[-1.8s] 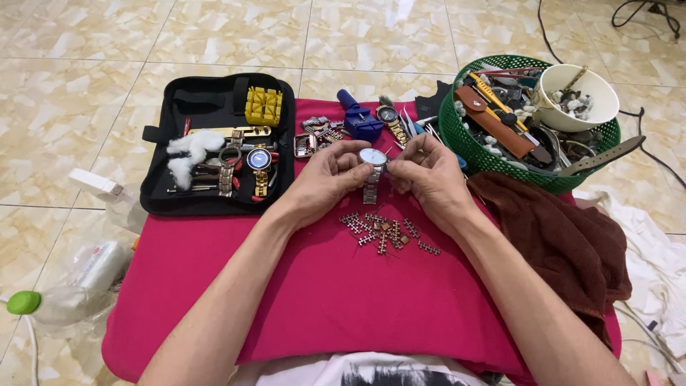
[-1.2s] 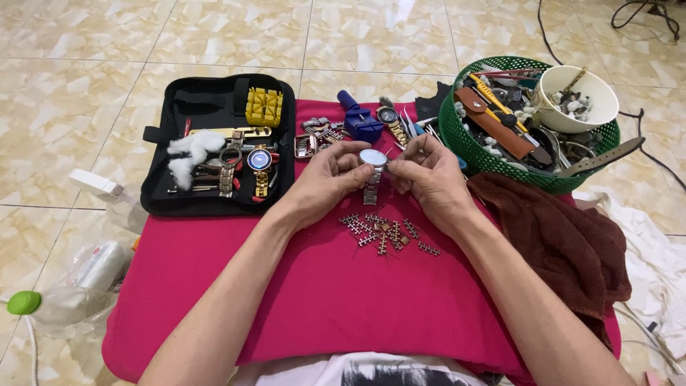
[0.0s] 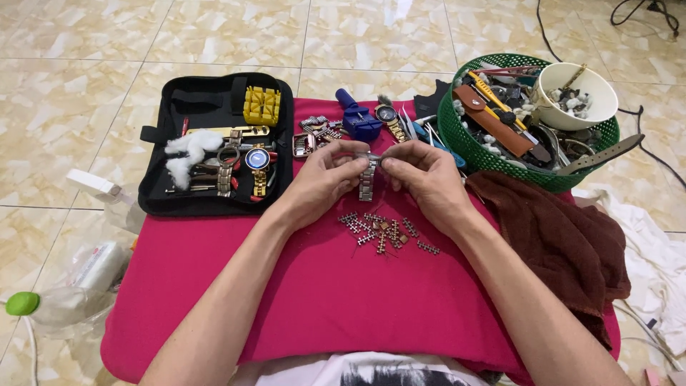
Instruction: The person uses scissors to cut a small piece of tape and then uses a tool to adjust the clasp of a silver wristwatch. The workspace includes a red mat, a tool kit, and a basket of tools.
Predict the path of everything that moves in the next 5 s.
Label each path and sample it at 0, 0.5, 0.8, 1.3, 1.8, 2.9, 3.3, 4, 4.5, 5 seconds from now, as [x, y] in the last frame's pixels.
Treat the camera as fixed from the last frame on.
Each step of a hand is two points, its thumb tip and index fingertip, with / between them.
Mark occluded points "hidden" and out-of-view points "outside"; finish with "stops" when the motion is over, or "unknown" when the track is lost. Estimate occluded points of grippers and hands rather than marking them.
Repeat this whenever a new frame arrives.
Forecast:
left hand: [371, 160]/[370, 143] [370, 165]/[371, 150] [371, 166]/[372, 150] [371, 166]/[374, 153] [372, 168]/[373, 152] [374, 166]/[373, 151] [376, 159]/[378, 150] [369, 171]/[376, 156] stops
right hand: [386, 166]/[386, 153] [385, 167]/[397, 158] [385, 167]/[401, 155] stops

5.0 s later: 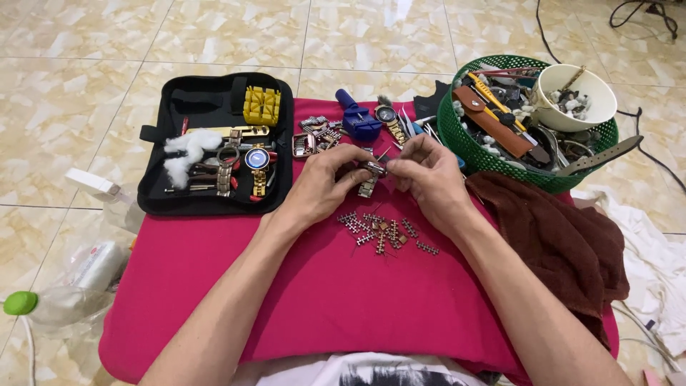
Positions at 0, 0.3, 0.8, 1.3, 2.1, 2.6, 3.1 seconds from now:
left hand: [373, 173]/[377, 160] [375, 175]/[377, 162] [375, 177]/[377, 164] [376, 185]/[379, 165] [369, 187]/[370, 170] stops
right hand: [388, 166]/[402, 156] [388, 168]/[402, 158] [389, 167]/[403, 158] [383, 170]/[385, 161] [378, 180]/[380, 179] [384, 169]/[387, 178] [382, 175]/[380, 185]

